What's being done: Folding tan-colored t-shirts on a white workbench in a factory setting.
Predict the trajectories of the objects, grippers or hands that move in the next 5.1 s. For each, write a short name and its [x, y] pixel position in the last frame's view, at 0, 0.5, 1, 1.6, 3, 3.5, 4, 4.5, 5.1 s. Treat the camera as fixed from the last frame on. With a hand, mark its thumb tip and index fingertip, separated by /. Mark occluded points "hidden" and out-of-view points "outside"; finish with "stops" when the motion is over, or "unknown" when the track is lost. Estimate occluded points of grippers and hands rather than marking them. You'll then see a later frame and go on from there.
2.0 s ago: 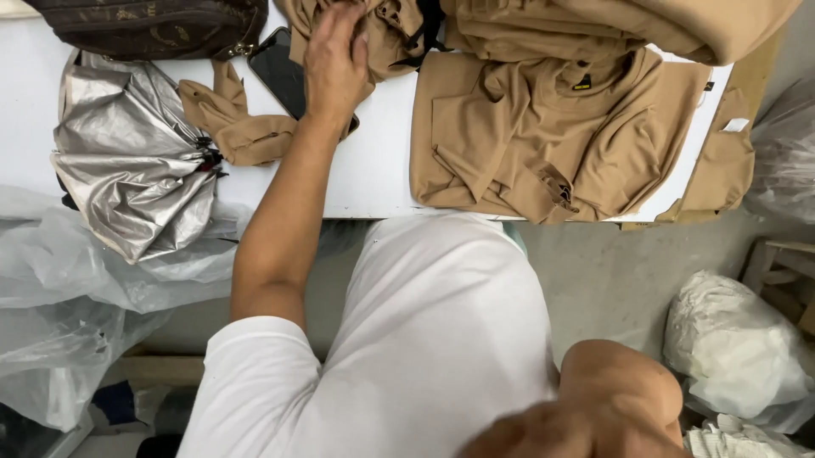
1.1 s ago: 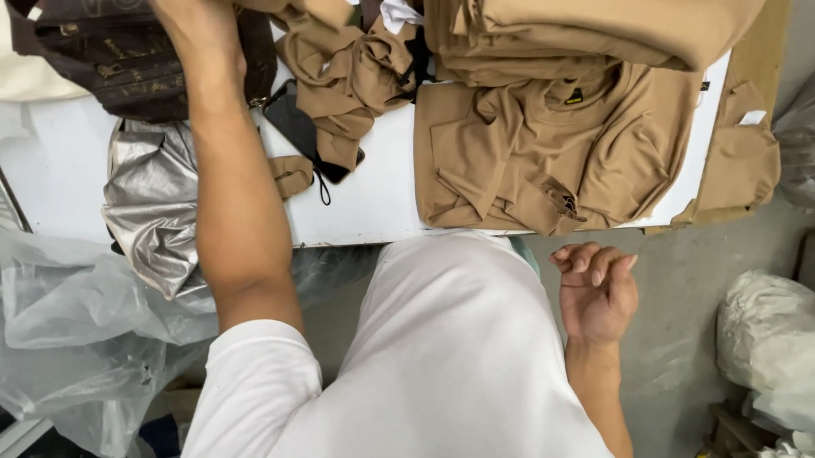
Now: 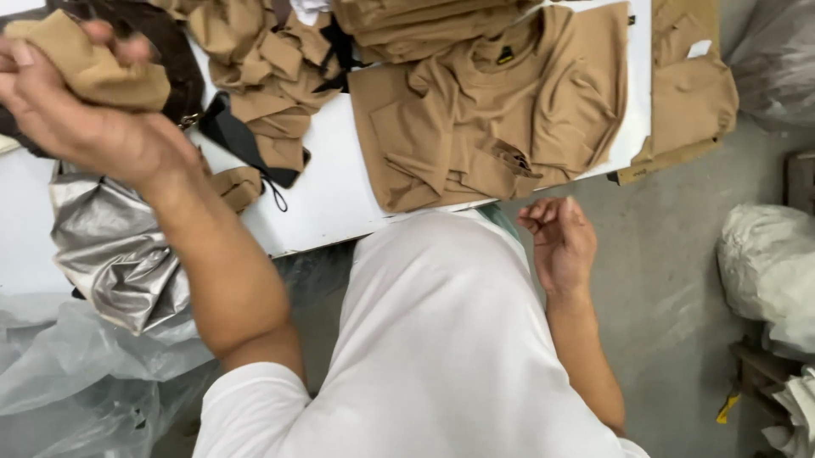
tan fabric cuff: [92, 66] [443, 165] [464, 179] [496, 162] [548, 138] [584, 121] [648, 129] [592, 140] [588, 139]
left hand: [35, 51]/[50, 47] [431, 147]/[430, 141] [460, 177]/[467, 165] [485, 153]/[491, 145] [526, 125]/[519, 120] [576, 115]/[582, 106] [679, 114]/[677, 87] [577, 159]/[565, 161] [567, 162]/[550, 162]
right hand: [567, 202]/[547, 220] [538, 183]/[525, 177] [512, 157]/[494, 146] [521, 164]/[515, 161] [594, 123]/[606, 112] [626, 115]/[634, 117] [644, 133]/[644, 119] [626, 113]/[636, 106] [629, 107]/[635, 108]

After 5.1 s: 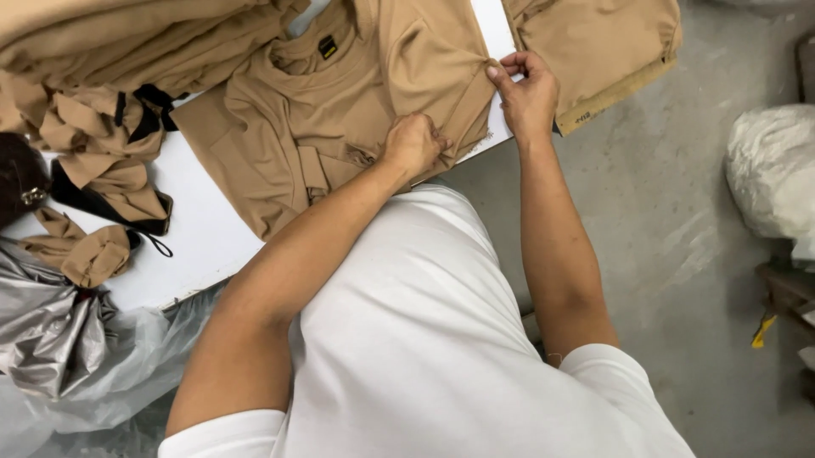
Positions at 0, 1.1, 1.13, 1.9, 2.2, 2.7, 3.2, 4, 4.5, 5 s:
tan fabric cuff: [467, 109] [68, 251] [66, 251] hidden hidden hidden hidden hidden hidden hidden
tan fabric cuff: hidden hidden hidden [105, 161] outside [241, 205] [299, 181] [297, 216] [289, 210] [348, 203]
left hand: [449, 141]/[432, 143] [73, 270]/[48, 280] [69, 275]/[35, 282] [78, 163]/[75, 157] outside [172, 197]/[179, 191] [247, 178]/[241, 171] [249, 179]/[261, 187] [238, 187]/[238, 210] [293, 172]/[300, 181]
right hand: [492, 67]/[501, 66] [278, 177]/[277, 160] [294, 175]/[292, 156] [362, 177]/[370, 133] [336, 211]/[332, 179] [276, 234]/[277, 178] [355, 167]/[358, 158] [333, 189]/[302, 186] [331, 207]/[321, 211] [400, 232]/[402, 216]

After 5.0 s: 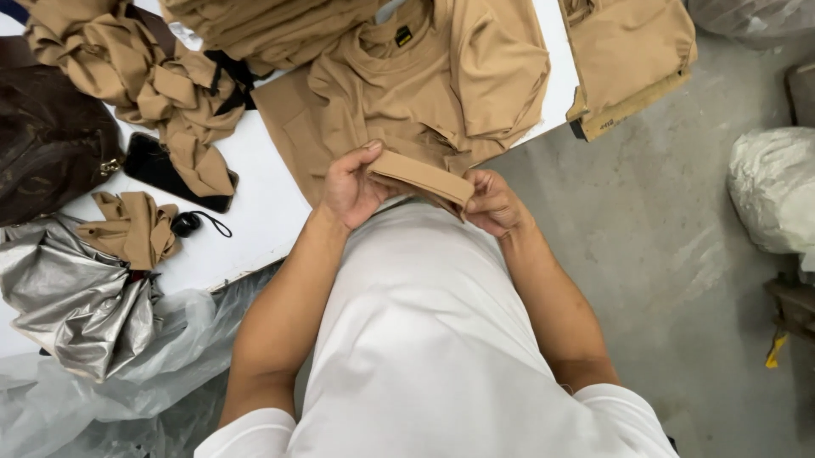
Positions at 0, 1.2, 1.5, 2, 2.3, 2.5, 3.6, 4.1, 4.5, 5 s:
tan fabric cuff: [422, 178] [492, 94] [507, 84] [532, 94] [531, 97] [533, 100] [128, 192] hidden hidden hidden
tan fabric cuff: [201, 165] [201, 165] [201, 165] [201, 165] [201, 165] [201, 165] [201, 165] [201, 165] [169, 198] [368, 192]
left hand: [377, 145]/[383, 153] [458, 84]/[449, 85] [480, 96]/[488, 84] [527, 114]/[515, 92] [511, 130]/[501, 115] [517, 131]/[500, 119] [158, 215]/[152, 218] [188, 206]/[179, 213] [165, 201]/[167, 205] [332, 174]/[339, 178]
right hand: [465, 210]/[466, 195] [530, 89]/[535, 67] [526, 91]/[528, 56] [542, 70]/[546, 78] [558, 68]/[560, 72] [563, 66]/[564, 70] [449, 104]/[474, 46] [453, 102]/[474, 42] [463, 93]/[478, 45] [375, 182]/[360, 167]

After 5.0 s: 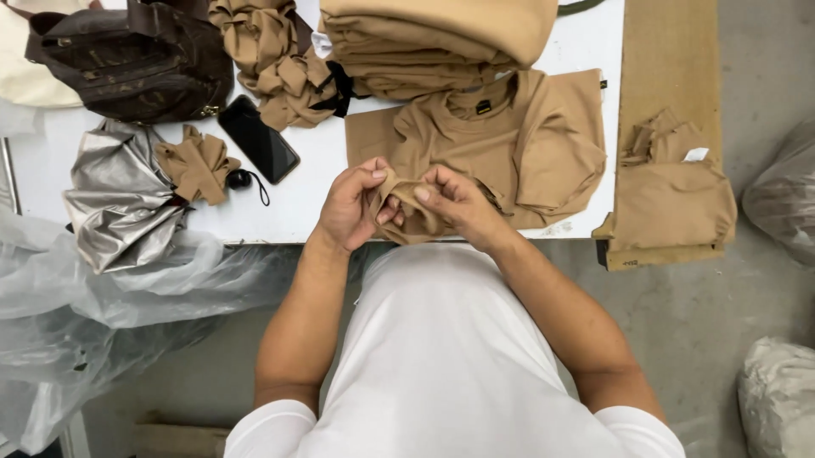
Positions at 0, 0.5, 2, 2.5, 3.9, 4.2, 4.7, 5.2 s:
tan fabric cuff: [405, 204] [459, 196] [494, 228] [532, 180] [193, 152] [217, 174] stops
left hand: [383, 177]/[387, 184] [427, 179]/[430, 176] [462, 214]/[465, 204] [515, 169]/[510, 150] [176, 159]/[173, 140] [235, 214]/[234, 197] [228, 215]/[227, 206] [296, 84]/[289, 74]
right hand: [414, 200]/[407, 184] [490, 179]/[488, 191] [538, 233]/[537, 233] [563, 192]/[574, 178] [551, 188]/[558, 173] [553, 189]/[562, 175] [549, 192]/[572, 178] [526, 222]/[547, 204]

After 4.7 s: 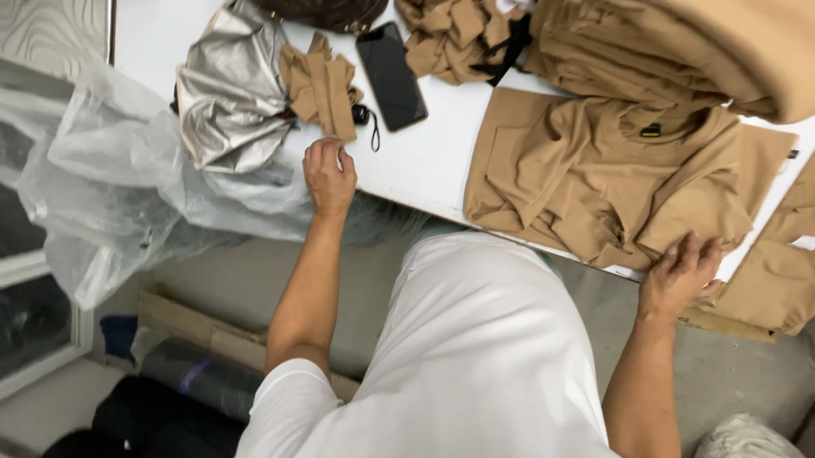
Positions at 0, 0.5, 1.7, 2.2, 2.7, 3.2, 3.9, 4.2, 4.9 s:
tan fabric cuff: hidden [458, 15] [547, 154] [556, 229] [595, 269] [602, 269] [701, 261] [720, 284] [748, 250]
left hand: [342, 152]/[345, 144] [461, 33]/[458, 19] [499, 106]/[505, 118] [525, 212]/[541, 196] [568, 241]/[571, 223] [557, 206]/[552, 208] [622, 197]/[649, 163] [636, 217]/[650, 191] [666, 220]/[672, 197]
right hand: [682, 242]/[709, 234] [647, 263]/[673, 252] [550, 173]/[554, 158] [560, 204]/[561, 192] [575, 237]/[579, 220] [602, 253]/[585, 259] [677, 254]/[672, 246] [681, 263]/[677, 266] [687, 248]/[699, 255]

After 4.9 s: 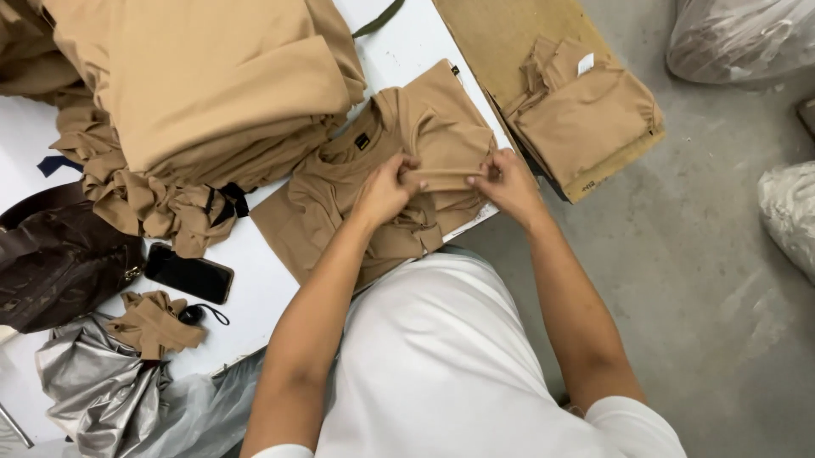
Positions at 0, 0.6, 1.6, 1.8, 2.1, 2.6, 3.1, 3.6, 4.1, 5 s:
tan fabric cuff: [448, 178] [447, 173] [308, 232] [214, 288] [188, 328] [230, 313] [226, 334] stops
tan fabric cuff: hidden hidden hidden hidden hidden hidden [192, 229] [112, 222] [284, 231] [407, 191]
left hand: [424, 189]/[416, 168] [413, 175]/[407, 172] [306, 239]/[302, 230] [214, 300]/[206, 296] [189, 350]/[187, 353] [243, 322]/[229, 310] [209, 229]/[203, 231] [71, 232]/[62, 233] [254, 251]/[246, 216] [375, 207]/[372, 197]
right hand: [470, 182]/[484, 177] [478, 163]/[484, 160] [468, 170]/[468, 154] [466, 172]/[466, 154] [467, 172]/[464, 154] [473, 173]/[466, 157] [478, 168]/[472, 153] [478, 168]/[478, 154] [451, 194]/[447, 176] [450, 181]/[441, 168]

